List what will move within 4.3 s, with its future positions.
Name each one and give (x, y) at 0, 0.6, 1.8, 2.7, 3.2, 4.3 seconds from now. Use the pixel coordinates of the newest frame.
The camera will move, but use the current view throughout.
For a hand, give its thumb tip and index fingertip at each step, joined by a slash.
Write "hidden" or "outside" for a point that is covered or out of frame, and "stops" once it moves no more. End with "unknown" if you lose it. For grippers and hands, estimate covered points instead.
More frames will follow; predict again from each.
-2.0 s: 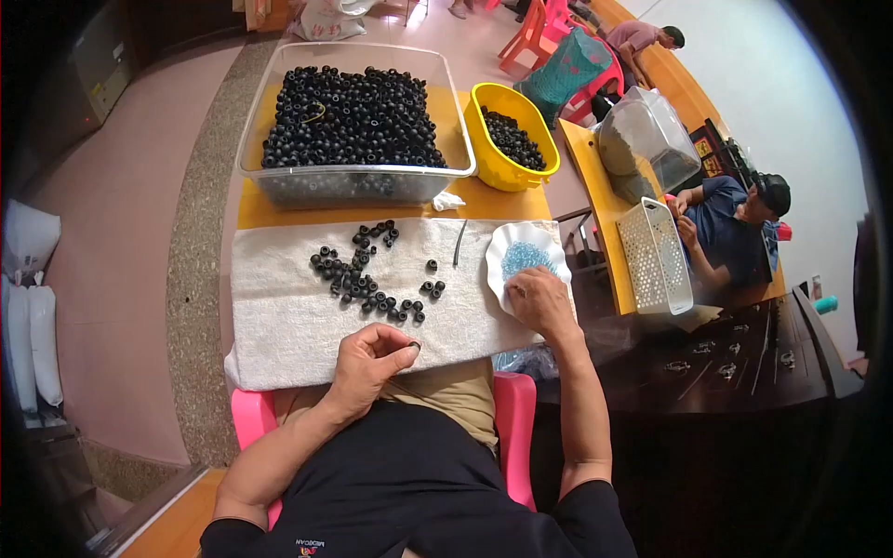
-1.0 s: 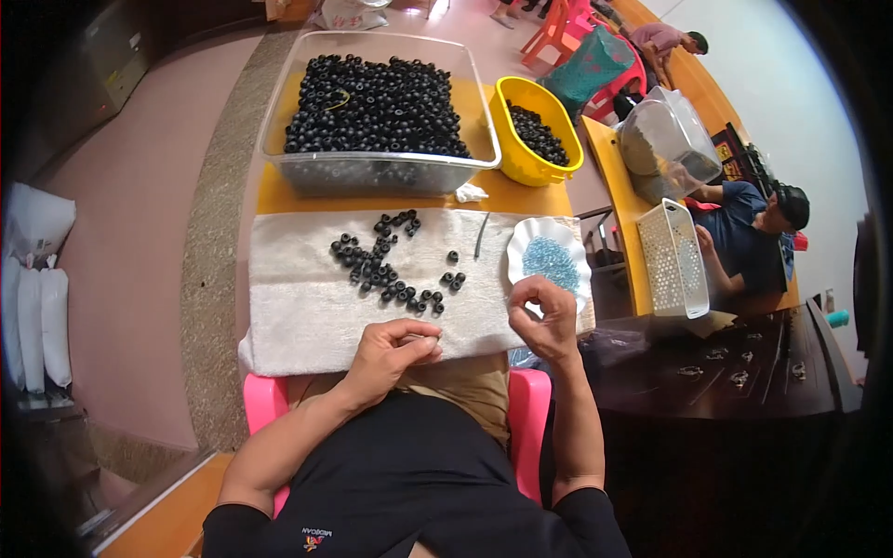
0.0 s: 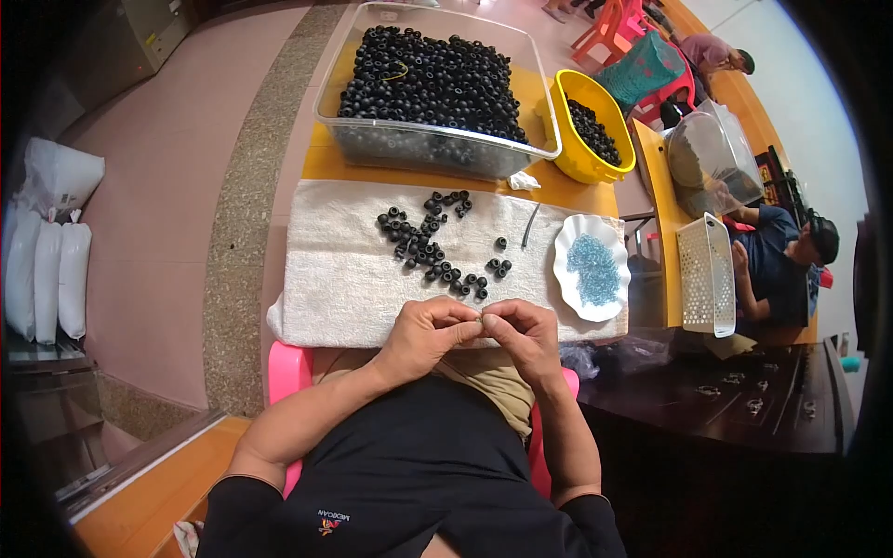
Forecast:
right hand: (487, 321)/(483, 315) (488, 330)/(488, 323) (485, 342)/(483, 325) (484, 330)/(482, 323) (488, 333)/(486, 327) (480, 342)/(484, 323)

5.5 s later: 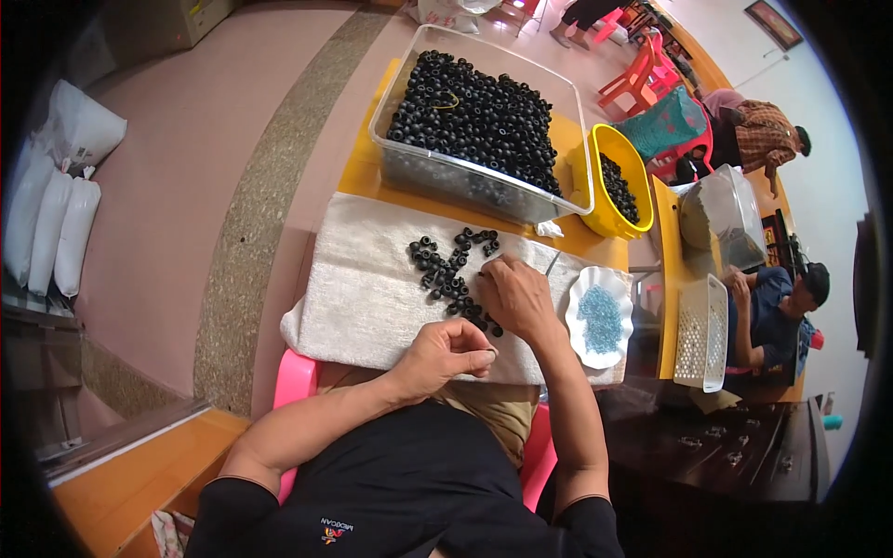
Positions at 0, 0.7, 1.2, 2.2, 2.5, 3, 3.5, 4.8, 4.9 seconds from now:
left hand: (490, 357)/(489, 351) (488, 356)/(488, 350) (486, 353)/(483, 347) (480, 338)/(477, 331) (482, 345)/(478, 337) (485, 363)/(480, 351) (487, 361)/(476, 354) (484, 354)/(466, 351) (485, 355)/(467, 352)
right hand: (486, 280)/(489, 273) (485, 286)/(484, 276) (477, 290)/(477, 283) (494, 309)/(499, 302) (496, 341)/(500, 334) (494, 355)/(498, 352) (490, 357)/(491, 357) (483, 354)/(500, 338) (485, 355)/(507, 335)

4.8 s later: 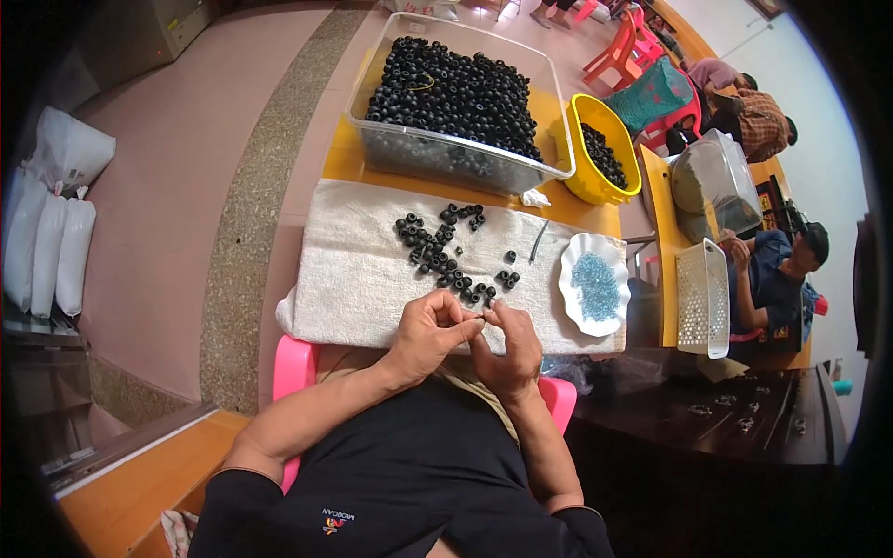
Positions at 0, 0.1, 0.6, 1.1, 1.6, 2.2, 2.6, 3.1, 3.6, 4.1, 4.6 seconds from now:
black bead: (481, 317) (481, 318) (507, 312) (530, 309) (541, 301) (636, 172) hidden hidden hidden hidden hidden
left hand: (477, 325)/(458, 323) (478, 326)/(459, 324) (481, 319)/(481, 309) (481, 327)/(479, 319) (482, 330)/(479, 324) (478, 331)/(477, 324) (478, 333)/(477, 327) (485, 342)/(483, 332) stops
right hand: (476, 326)/(490, 305) (479, 326)/(497, 302) (497, 318)/(532, 292) (522, 311)/(556, 289) (532, 304)/(560, 285) (639, 182)/(643, 166) (559, 243)/(559, 229) (482, 282)/(480, 268) (458, 270)/(460, 256) (455, 293)/(455, 272) (454, 303)/(454, 285)

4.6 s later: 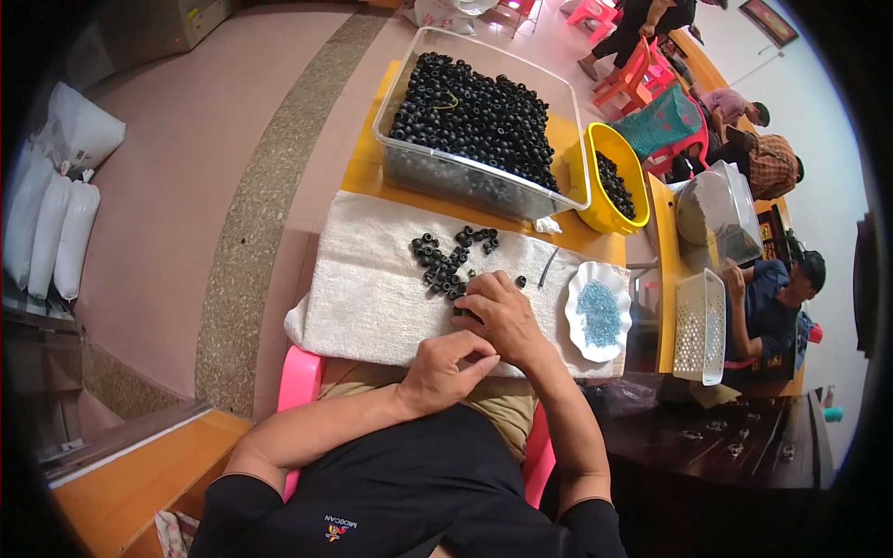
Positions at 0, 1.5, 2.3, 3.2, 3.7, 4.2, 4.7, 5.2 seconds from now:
black bead: (458, 311) (484, 343) (489, 353) (492, 362) (496, 363) (495, 359) stops
left hand: (493, 358)/(489, 354) (479, 353)/(482, 337) (478, 348)/(484, 339) (484, 365)/(488, 353) (486, 365)/(493, 353) (487, 362)/(494, 345) stops
right hand: (463, 323)/(464, 306) (493, 353)/(493, 338) (510, 361)/(520, 344) (709, 488)/(739, 434) (672, 460)/(690, 434) (498, 385)/(506, 359) (494, 371)/(503, 360) (494, 369)/(502, 360)

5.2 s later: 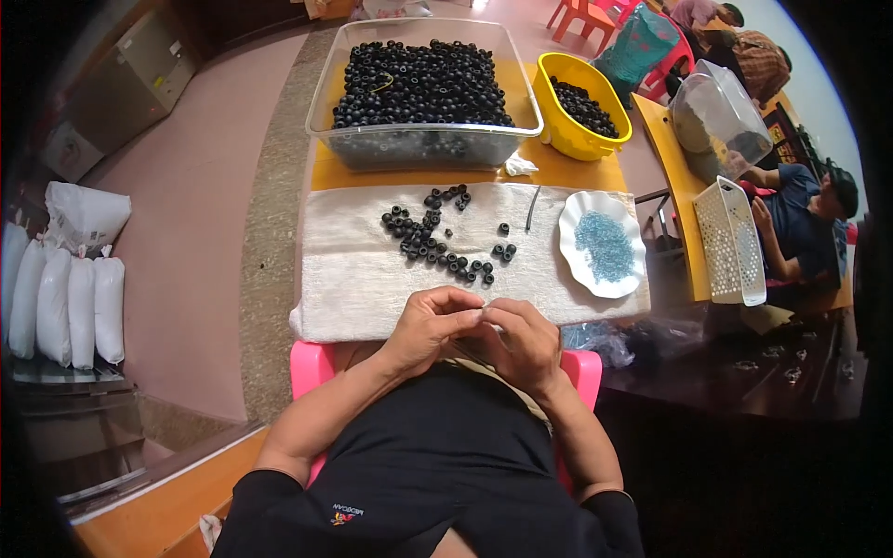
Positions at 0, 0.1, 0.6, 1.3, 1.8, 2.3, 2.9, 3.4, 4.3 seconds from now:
black bead: (483, 312) (485, 312) (487, 315) (487, 316) (494, 321) (496, 327) (495, 329) (496, 330) (501, 350)
left hand: (475, 314)/(481, 305) (475, 313)/(480, 303) (480, 316)/(483, 308) (481, 318)/(484, 308) (484, 323)/(490, 314) (485, 329)/(492, 322) (487, 330)/(492, 323) (488, 329)/(495, 322) (492, 351)/(495, 343)
right hand: (490, 325)/(490, 313) (515, 313)/(512, 303) (594, 258)/(593, 248) (603, 259)/(601, 249) (504, 321)/(505, 316) (501, 329)/(501, 325) (500, 329)/(502, 326) (502, 330)/(501, 328) (504, 350)/(505, 342)

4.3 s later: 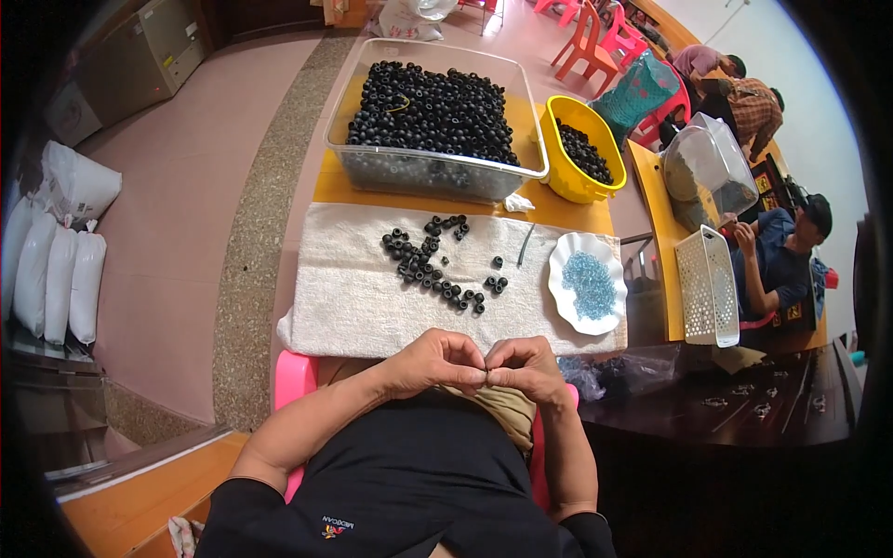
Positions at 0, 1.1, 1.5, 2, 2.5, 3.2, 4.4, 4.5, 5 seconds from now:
black bead: (486, 377) hidden hidden hidden hidden hidden (483, 345) (482, 346) (476, 336)
small dark bead insert: (445, 259) (445, 259) (445, 259) (445, 259) hidden hidden (483, 344) (483, 345) hidden
left hand: (479, 376)/(481, 369) (474, 352)/(472, 346) (469, 336)/(470, 330) (461, 323)/(459, 320) (460, 322)/(456, 318) (457, 323)/(454, 319) (472, 345)/(471, 339) (473, 346)/(471, 340) (469, 338)/(467, 335)
right hand: (489, 376)/(490, 369) (475, 365)/(478, 348) (472, 347)/(480, 332) (459, 269)/(457, 261) (453, 269)/(452, 268) (465, 277)/(462, 273) (490, 348)/(486, 342) (489, 349)/(485, 343) (486, 338)/(482, 330)

